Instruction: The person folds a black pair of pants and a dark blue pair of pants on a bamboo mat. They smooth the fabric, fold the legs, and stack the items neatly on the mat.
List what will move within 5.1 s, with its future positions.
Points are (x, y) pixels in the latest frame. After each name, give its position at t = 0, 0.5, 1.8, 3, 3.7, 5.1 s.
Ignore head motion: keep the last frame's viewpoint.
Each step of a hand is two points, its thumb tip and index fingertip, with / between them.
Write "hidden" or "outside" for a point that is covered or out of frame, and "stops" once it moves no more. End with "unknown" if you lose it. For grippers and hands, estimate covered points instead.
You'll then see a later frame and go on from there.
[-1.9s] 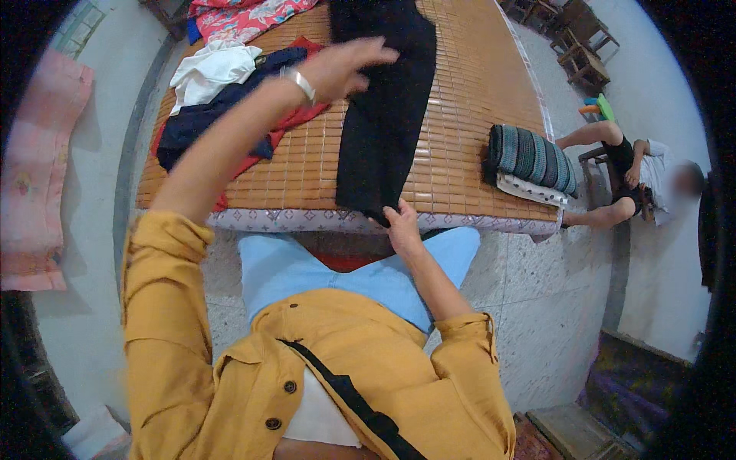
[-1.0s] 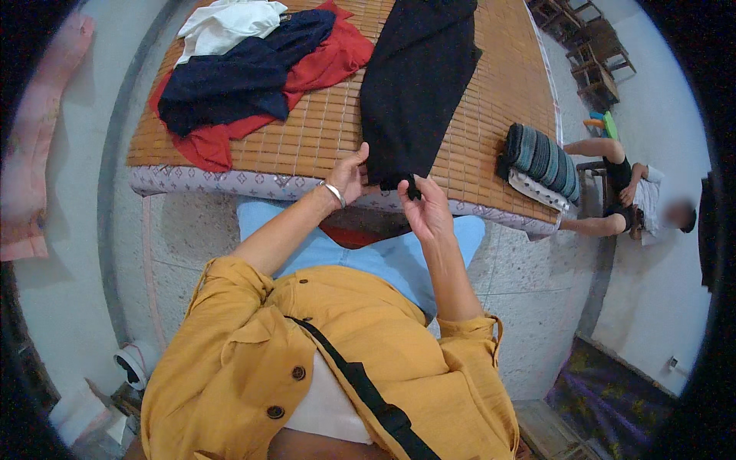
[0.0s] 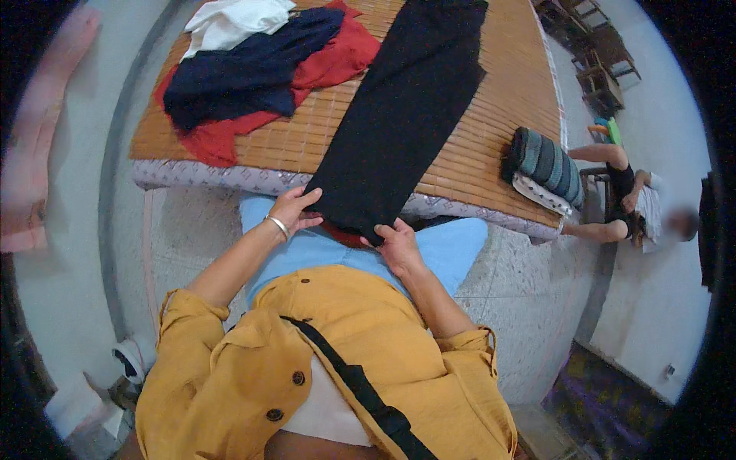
black pants: (414, 101) (407, 111) (353, 109) (328, 157) (336, 154) (323, 147)
left hand: (320, 189)/(321, 189) (316, 190)/(316, 189) (206, 197)/(206, 187) (117, 213)/(122, 207) (125, 215)/(130, 211) (68, 231)/(68, 224)
right hand: (377, 227)/(375, 212) (378, 227)/(377, 218) (395, 138)/(389, 130) (451, 103)/(448, 83) (477, 87)/(477, 82) (569, 123)/(566, 110)

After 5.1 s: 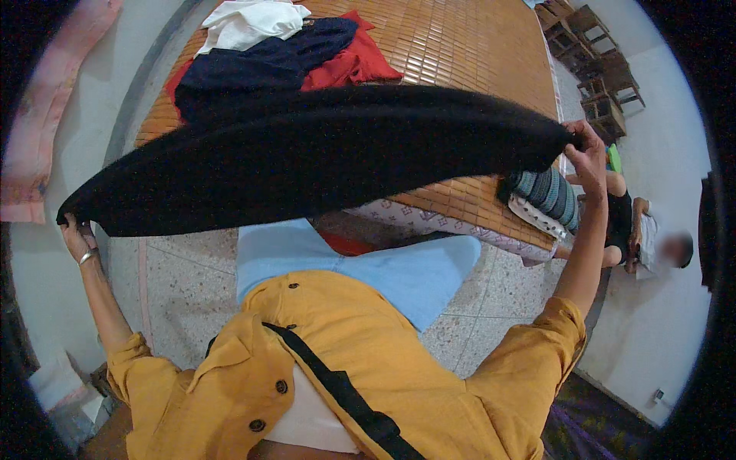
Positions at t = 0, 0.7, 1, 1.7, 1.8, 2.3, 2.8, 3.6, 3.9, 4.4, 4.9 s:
black pants: (322, 155) (387, 88) (412, 151) (404, 163) (404, 163) (402, 160) (347, 173) (415, 135) (417, 134) (403, 136) (373, 145)
left hand: (68, 212)/(68, 206) (205, 210)/(213, 207) (290, 231)/(303, 231) (273, 189)/(280, 187) (272, 183)/(287, 188) (264, 180)/(277, 172) (168, 208)/(181, 201) (338, 163)/(341, 139) (332, 141)/(310, 118) (317, 145)/(301, 116) (297, 181)/(288, 171)
right hand: (565, 145)/(563, 131) (585, 118)/(586, 110) (446, 163)/(449, 147) (329, 243)/(322, 225) (335, 246)/(324, 220) (316, 255)/(299, 227) (247, 286)/(216, 262) (468, 148)/(481, 149) (360, 210)/(380, 173) (354, 214)/(351, 188) (338, 178)/(334, 161)

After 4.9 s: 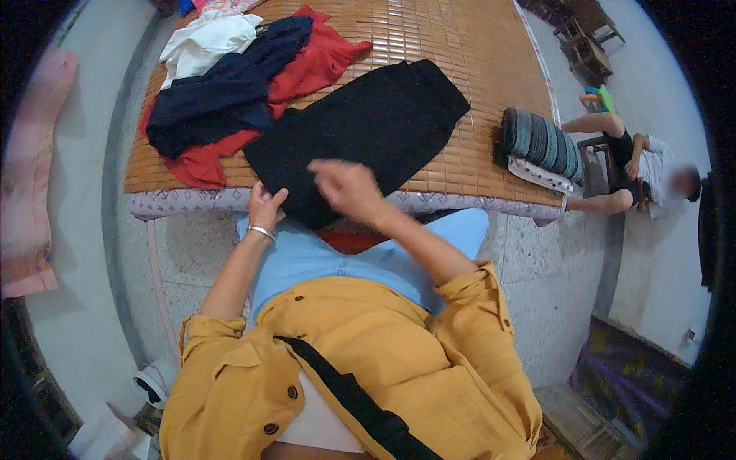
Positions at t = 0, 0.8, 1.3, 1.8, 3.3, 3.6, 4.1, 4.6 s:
black pants: (357, 136) (343, 165) (345, 168) (355, 180) (320, 185) (324, 184) (324, 183) (310, 159)
left hand: (287, 189)/(276, 181) (264, 194)/(264, 183) (260, 187)/(256, 174) (271, 194)/(269, 176) (238, 217)/(237, 204) (244, 220)/(245, 210) (235, 209)/(239, 203) (198, 113)/(200, 101)
right hand: (325, 179)/(318, 163) (392, 118)/(397, 95) (409, 137)/(411, 113) (275, 161)/(249, 168) (368, 139)/(383, 108) (406, 150)/(421, 125) (388, 153)/(396, 133) (405, 172)/(398, 154)

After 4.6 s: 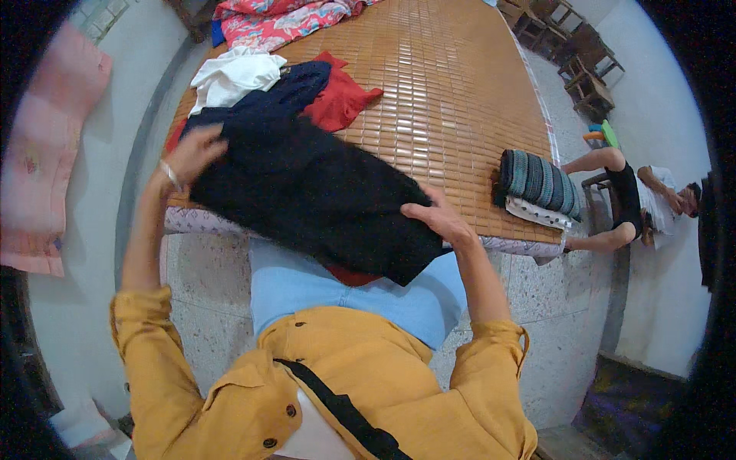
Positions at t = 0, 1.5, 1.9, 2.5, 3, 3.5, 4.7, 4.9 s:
black pants: (320, 193) (404, 173) (409, 171) (412, 160) (408, 163) (407, 184) (410, 167) (397, 177)
left hand: (225, 142)/(227, 132) (338, 213)/(377, 200) (350, 223)/(369, 204) (375, 193)/(365, 179) (362, 208)/(374, 195) (354, 222)/(374, 223) (365, 181)/(359, 166) (348, 190)/(344, 172)
right hand: (404, 208)/(399, 193) (411, 228)/(405, 227) (435, 229)/(419, 229) (436, 193)/(449, 183) (423, 210)/(442, 174) (427, 250)/(423, 218) (429, 219)/(441, 207) (413, 230)/(424, 216)

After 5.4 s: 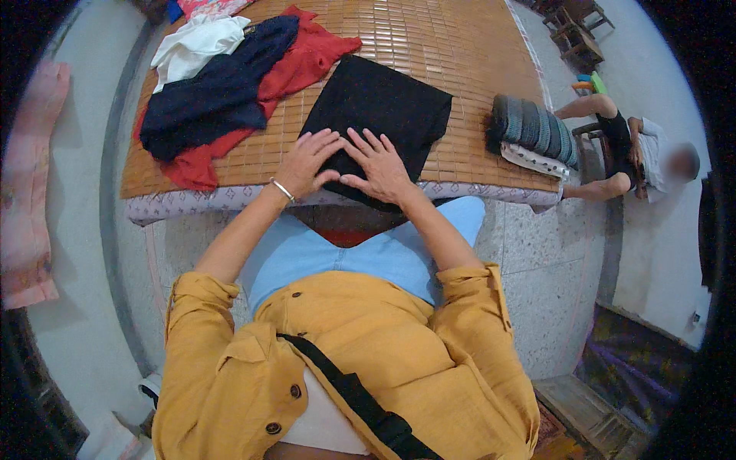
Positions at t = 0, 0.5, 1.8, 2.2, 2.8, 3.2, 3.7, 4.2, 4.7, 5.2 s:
black pants: (379, 118) (370, 120) (367, 127) (367, 137) (366, 132) (364, 133) (362, 134) (349, 154) (344, 160) (322, 167)
left hand: (332, 176)/(340, 137) (337, 186)/(361, 159) (308, 92)/(331, 107) (330, 146)/(327, 131) (326, 134)/(316, 120) (336, 147)/(315, 114) (329, 149)/(298, 119) (347, 216)/(340, 203) (334, 208)/(337, 198) (297, 213)/(302, 213)
right hand: (346, 177)/(346, 141) (366, 170)/(364, 134) (408, 131)/(408, 128) (412, 139)/(414, 131) (420, 126)/(433, 113) (374, 111)/(384, 100) (364, 109)/(374, 99) (360, 132)/(377, 128) (361, 154)/(366, 162) (333, 157)/(325, 155)

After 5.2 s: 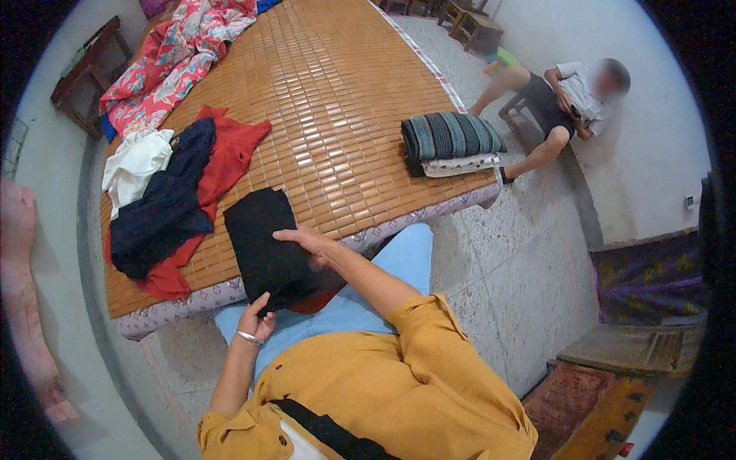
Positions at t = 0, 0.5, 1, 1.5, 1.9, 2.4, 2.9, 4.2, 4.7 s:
black pants: (268, 251) (313, 195) (470, 113) (464, 131) (462, 136) stops
left hand: (265, 295)/(269, 293) (266, 292)/(276, 282) (271, 291)/(278, 285) (267, 287)/(275, 282) (266, 287)/(273, 282) (286, 277)/(294, 267) outside (449, 448)/outside (325, 243)/(327, 231)
right hand: (277, 238)/(271, 237) (320, 196)/(321, 175) (473, 121)/(485, 118) (471, 140)/(482, 141) (470, 146)/(479, 157) (372, 175)/(375, 165) (331, 192)/(326, 184) stops

